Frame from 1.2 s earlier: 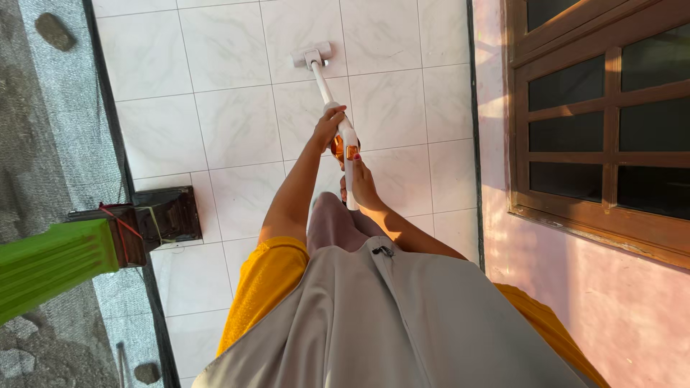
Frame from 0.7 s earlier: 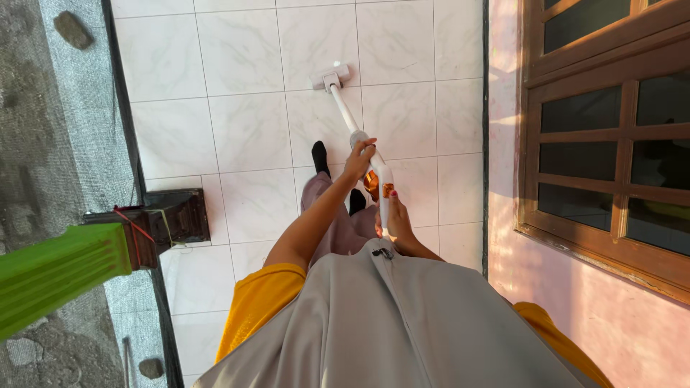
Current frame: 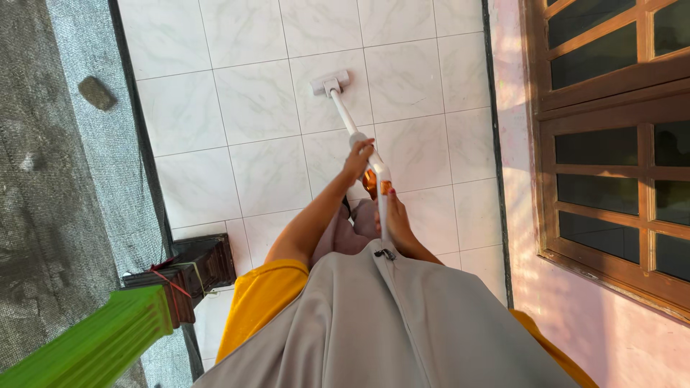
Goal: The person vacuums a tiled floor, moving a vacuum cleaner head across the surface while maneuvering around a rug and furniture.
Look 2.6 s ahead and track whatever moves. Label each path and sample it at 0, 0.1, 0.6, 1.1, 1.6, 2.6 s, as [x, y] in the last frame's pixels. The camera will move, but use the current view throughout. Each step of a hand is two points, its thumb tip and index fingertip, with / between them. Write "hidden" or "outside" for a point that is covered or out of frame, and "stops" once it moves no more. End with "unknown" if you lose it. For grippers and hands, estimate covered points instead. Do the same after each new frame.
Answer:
white stick vacuum cleaner: [374, 160] [376, 160] [352, 99] [375, 84] [338, 19] outside
left hand: [371, 147]/[375, 140] [374, 148]/[376, 142] [350, 88]/[355, 83] [372, 77]/[375, 73] [337, 17]/[342, 14] outside
right hand: [394, 191]/[375, 204] [397, 190]/[378, 204] [366, 122]/[351, 138] [399, 101]/[381, 125] [348, 31]/[336, 52] outside

